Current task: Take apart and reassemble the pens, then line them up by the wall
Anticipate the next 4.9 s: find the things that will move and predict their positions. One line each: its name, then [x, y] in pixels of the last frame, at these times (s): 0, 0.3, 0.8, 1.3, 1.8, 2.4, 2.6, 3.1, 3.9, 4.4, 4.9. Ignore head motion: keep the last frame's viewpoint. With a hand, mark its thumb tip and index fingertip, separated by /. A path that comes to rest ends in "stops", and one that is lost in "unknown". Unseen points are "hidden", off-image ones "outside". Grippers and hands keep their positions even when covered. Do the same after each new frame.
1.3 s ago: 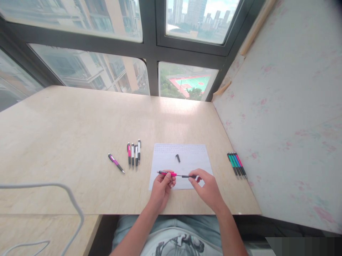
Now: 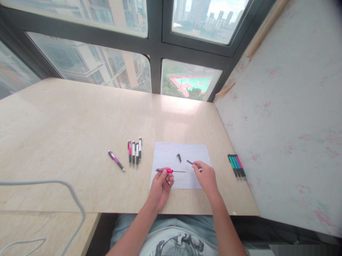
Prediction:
pink pen barrel: [166, 170] [166, 170] [170, 172] [170, 172] [169, 172] [170, 173] [170, 172] [170, 172] [175, 171] [182, 170] [183, 167]
black pen front tube: [190, 163] [182, 157] stops
thin ink refill: [179, 171] [180, 172] [184, 175] [190, 176] [188, 176] [189, 178] [198, 173] [189, 162] [194, 161] stops
left hand: [167, 171]/[169, 170] [168, 171]/[169, 170] [173, 173]/[174, 172] [176, 175]/[175, 173] [174, 174]/[173, 172] [175, 174]/[175, 173] [174, 174]/[174, 172] [175, 174]/[175, 173] [181, 177]/[181, 178] [181, 179]/[182, 177] [181, 178]/[180, 175]
right hand: [195, 165]/[192, 166] [186, 157]/[186, 161] [188, 177]/[189, 182] [193, 179]/[192, 182] [191, 162]/[190, 167] [196, 182]/[194, 186] [205, 178]/[203, 180] [194, 167]/[190, 168] [179, 174]/[176, 172] [183, 171]/[183, 170] [185, 166]/[186, 167]

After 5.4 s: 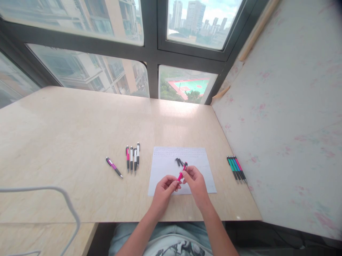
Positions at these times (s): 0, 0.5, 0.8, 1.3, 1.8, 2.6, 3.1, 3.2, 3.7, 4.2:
pink pen barrel: [182, 173] [183, 174] [179, 177] [174, 179] [171, 178] [171, 179] [175, 183] [178, 184] [197, 169] [192, 163]
left hand: [177, 182]/[178, 182] [178, 183]/[178, 181] [179, 183]/[179, 182] [176, 182]/[176, 177] [174, 179]/[174, 177] [175, 179]/[175, 176] [181, 185]/[180, 184] [182, 186]/[180, 181] stops
right hand: [183, 171]/[184, 173] [184, 174]/[183, 172] [180, 179]/[176, 177] [180, 186]/[176, 179] [180, 181]/[175, 181] [190, 165]/[188, 166] [183, 189]/[175, 182] [184, 188]/[177, 182] [196, 172]/[195, 170] [198, 171]/[196, 174]

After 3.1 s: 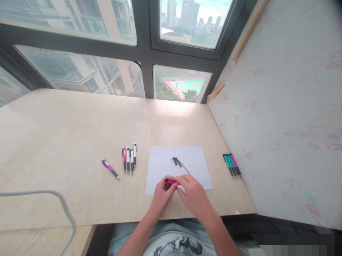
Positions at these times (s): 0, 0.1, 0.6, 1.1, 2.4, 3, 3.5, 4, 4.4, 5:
pink pen barrel: [172, 182] [174, 182] [194, 167] [188, 162] [188, 161] [175, 185] [170, 178] [167, 175] stops
left hand: [178, 183]/[176, 182] [179, 184]/[177, 180] [177, 183]/[176, 178] [175, 181]/[176, 179] [177, 187]/[178, 193] [177, 186]/[178, 185] [172, 180]/[174, 181] [168, 175]/[171, 177] stops
right hand: [180, 187]/[172, 181] [181, 187]/[173, 181] [193, 170]/[192, 169] [194, 169]/[193, 172] [191, 167]/[191, 164] [180, 188]/[176, 188] [187, 180]/[183, 179] [185, 164]/[181, 163] [186, 162]/[183, 164] [179, 184]/[177, 183]

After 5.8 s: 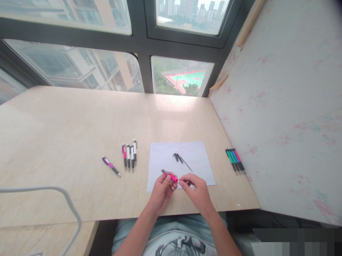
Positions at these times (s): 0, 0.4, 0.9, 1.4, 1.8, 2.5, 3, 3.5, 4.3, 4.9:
pink pen barrel: [170, 176] [170, 173] [168, 173] [166, 173] [164, 173] [164, 175] [167, 174] [169, 172] [169, 169] [167, 169]
thin ink refill: [186, 164] [186, 164] [189, 167] [185, 178] [188, 177] [185, 179] [184, 178] [183, 177] [182, 175] [181, 173]
left hand: [171, 175]/[174, 177] [171, 173]/[174, 174] [170, 173]/[172, 173] [169, 174]/[171, 173] [166, 173]/[167, 172] [173, 177]/[176, 175] [171, 173]/[178, 171] [174, 173]/[173, 172] [172, 171]/[173, 167] [170, 170]/[171, 168]
right hand: [181, 181]/[179, 182] [193, 171]/[193, 168] [198, 173]/[197, 174] [196, 180]/[194, 181] [200, 180]/[197, 181] [196, 182]/[192, 183] [190, 181]/[187, 181] [190, 179]/[186, 177] [189, 178]/[185, 180] [186, 181]/[184, 169]

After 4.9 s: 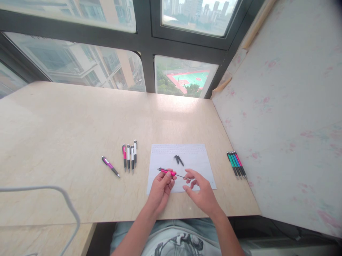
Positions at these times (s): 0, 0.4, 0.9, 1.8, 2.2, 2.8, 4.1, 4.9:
black pen front tube: [181, 161] [181, 161] [181, 161] [181, 161] [181, 161] [181, 161] [180, 161] [195, 178]
right hand: [187, 186]/[186, 173] [189, 167]/[184, 161] [185, 166]/[181, 158] [193, 172]/[194, 172] [195, 178]/[195, 177] [188, 179]/[190, 179] [184, 165]/[183, 165] [201, 179]/[199, 178]

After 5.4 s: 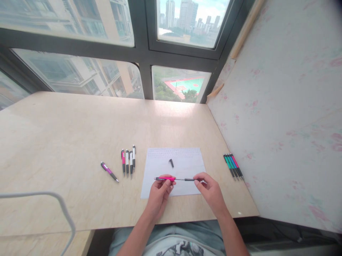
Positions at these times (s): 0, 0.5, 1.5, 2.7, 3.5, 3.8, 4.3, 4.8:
black pen front tube: [190, 179] [182, 181] [183, 184] stops
left hand: [170, 181]/[170, 177] [173, 182]/[173, 179] [173, 184]/[174, 181] [173, 183]/[174, 180] [174, 184]/[175, 182] stops
right hand: [195, 181]/[194, 180] [187, 182]/[186, 182] [187, 183]/[188, 188] [188, 182]/[190, 192] [186, 184]/[186, 190] [187, 183]/[188, 196] [187, 185]/[187, 192] [185, 180]/[188, 195]

